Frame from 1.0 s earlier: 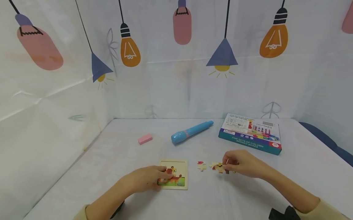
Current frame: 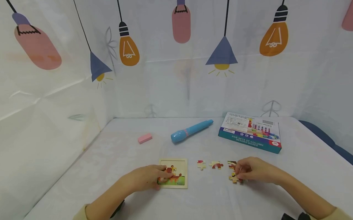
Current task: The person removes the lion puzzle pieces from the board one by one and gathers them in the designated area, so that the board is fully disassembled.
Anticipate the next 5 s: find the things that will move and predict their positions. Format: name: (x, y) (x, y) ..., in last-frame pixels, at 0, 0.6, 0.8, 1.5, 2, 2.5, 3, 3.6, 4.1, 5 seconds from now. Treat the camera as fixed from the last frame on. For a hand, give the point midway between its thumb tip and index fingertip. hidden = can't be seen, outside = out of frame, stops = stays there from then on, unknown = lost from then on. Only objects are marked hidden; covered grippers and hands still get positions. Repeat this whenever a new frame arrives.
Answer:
right hand: (239, 178) (239, 179) (239, 179) (239, 176) (233, 172) (205, 167) (178, 174) (167, 180) stops

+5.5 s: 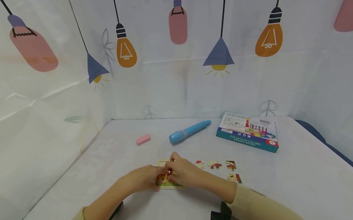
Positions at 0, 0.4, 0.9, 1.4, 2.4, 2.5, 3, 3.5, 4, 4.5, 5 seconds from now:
red and yellow lion mane puzzle piece: (169, 172) (170, 173) (174, 173) (192, 172) (215, 175) (216, 175) stops
right hand: (166, 178) (167, 177) (172, 173) (191, 171) (215, 171) (216, 172) (219, 174) (217, 174) (216, 173) (221, 180) (220, 179)

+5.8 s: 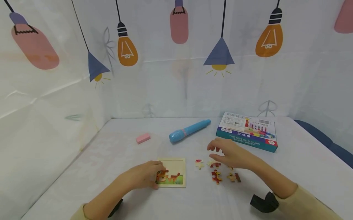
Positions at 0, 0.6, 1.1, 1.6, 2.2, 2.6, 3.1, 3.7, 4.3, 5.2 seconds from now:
orange and dark green puzzle piece: (164, 172) (164, 172) (164, 172) (164, 172) (164, 171) (163, 171) (162, 171) (163, 171) (174, 169) (201, 174)
right hand: (209, 157) (187, 157) (172, 174) (164, 180) (163, 179) (162, 178) (162, 175) (163, 175) (176, 169) (204, 172)

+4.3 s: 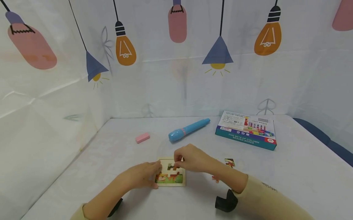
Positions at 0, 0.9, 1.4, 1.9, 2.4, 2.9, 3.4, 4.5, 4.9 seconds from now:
orange and dark green puzzle piece: (173, 168) (201, 173) stops
left hand: (159, 183) (159, 182) (160, 181) (160, 179) (160, 180) (160, 183) (167, 184) (167, 187) (167, 188)
right hand: (176, 169) (203, 171) (204, 172) (203, 172) (202, 169) (193, 168) (181, 181) (179, 182) (179, 177)

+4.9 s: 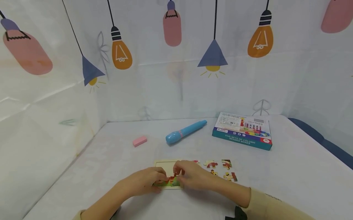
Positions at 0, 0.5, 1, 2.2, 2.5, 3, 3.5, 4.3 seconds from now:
green grass corner puzzle piece: (176, 182) (175, 183) (177, 185) (219, 179) (230, 183) (236, 191) (235, 192) (234, 194)
right hand: (176, 179) (175, 183) (177, 184) (219, 175) (230, 179) (234, 184) (234, 184) (226, 180)

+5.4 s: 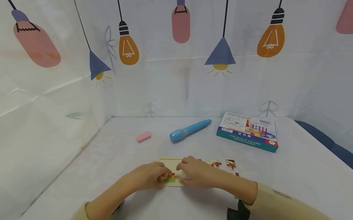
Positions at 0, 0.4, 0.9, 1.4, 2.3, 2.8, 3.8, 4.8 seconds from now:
green and orange edge puzzle piece: (171, 178) (171, 178) (171, 179) (171, 179) (171, 180) (176, 178) (203, 181) (220, 189)
right hand: (180, 179) (174, 185) (174, 184) (173, 185) (170, 182) (179, 180) (206, 182) (222, 187)

